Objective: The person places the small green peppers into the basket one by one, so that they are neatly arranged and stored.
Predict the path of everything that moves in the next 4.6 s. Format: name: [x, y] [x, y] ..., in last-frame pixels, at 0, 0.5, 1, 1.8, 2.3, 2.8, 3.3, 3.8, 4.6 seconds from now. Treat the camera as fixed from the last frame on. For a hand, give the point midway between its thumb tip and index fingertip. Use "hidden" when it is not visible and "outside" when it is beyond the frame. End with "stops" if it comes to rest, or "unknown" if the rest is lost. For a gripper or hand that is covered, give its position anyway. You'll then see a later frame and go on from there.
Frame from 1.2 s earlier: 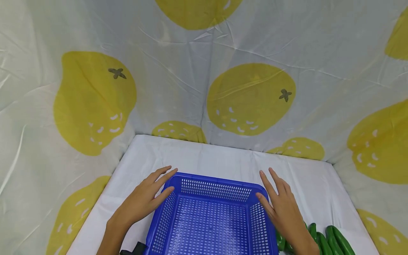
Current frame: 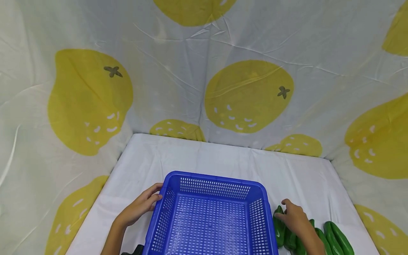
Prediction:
small green pepper: [279, 228] [278, 227] [280, 226] [276, 194] [265, 189] [245, 192] [221, 196] [200, 208] [181, 216]
right hand: [275, 210] [271, 213] [271, 211] [268, 178] [254, 173] [232, 178] [210, 181] [190, 193] [175, 202]

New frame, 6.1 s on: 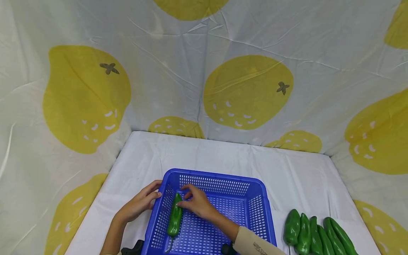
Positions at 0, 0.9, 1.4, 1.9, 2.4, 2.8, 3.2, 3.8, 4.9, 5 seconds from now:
right hand: [175, 198] [194, 186] [218, 175] [244, 168] [259, 173] [270, 182] [281, 195] [287, 209] [287, 213] [287, 213]

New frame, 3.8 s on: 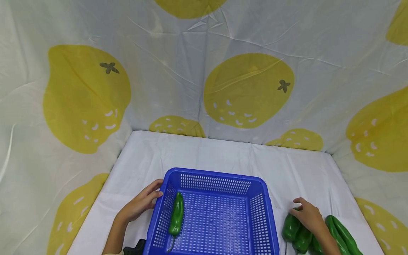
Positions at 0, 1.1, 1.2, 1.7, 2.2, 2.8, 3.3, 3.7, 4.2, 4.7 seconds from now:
small green pepper: [291, 226] [292, 225] [292, 225] [294, 219] [293, 214] [290, 203] [282, 193] [268, 189] [250, 188] [235, 191]
right hand: [289, 208] [288, 212] [288, 211] [290, 205] [289, 200] [286, 188] [277, 179] [262, 174] [242, 173] [227, 175]

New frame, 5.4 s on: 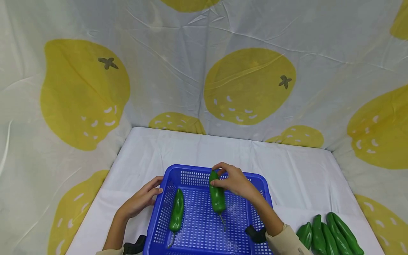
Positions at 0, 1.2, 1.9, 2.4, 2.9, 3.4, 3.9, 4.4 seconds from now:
small green pepper: [217, 193] [190, 213] stops
right hand: [207, 178] [183, 198] [185, 193] [194, 186] [214, 177] [247, 172] [273, 179] [294, 189]

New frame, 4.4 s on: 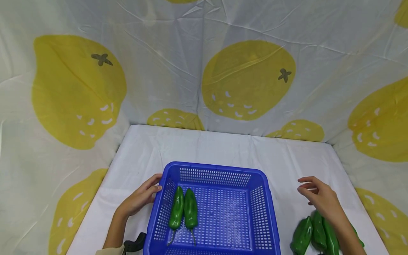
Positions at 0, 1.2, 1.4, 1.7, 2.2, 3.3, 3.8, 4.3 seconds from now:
small green pepper: [302, 236] [301, 234] [301, 236] [301, 235] [301, 235] [302, 217] [297, 205] [288, 197]
right hand: [295, 185] [297, 216] [298, 217] [297, 219] [297, 221] [297, 200] [291, 188] [282, 181]

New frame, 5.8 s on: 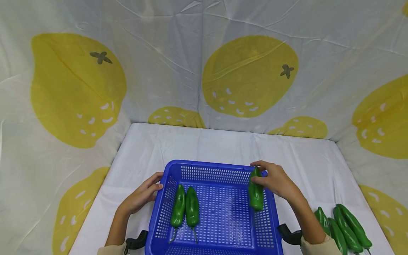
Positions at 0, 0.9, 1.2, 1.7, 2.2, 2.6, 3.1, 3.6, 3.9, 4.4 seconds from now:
small green pepper: [256, 190] [234, 193] [226, 199] [214, 207] [208, 208] [206, 207] stops
right hand: [247, 173] [224, 177] [215, 183] [203, 191] [198, 193] [196, 193] [196, 190] [204, 186] [211, 182] [228, 177]

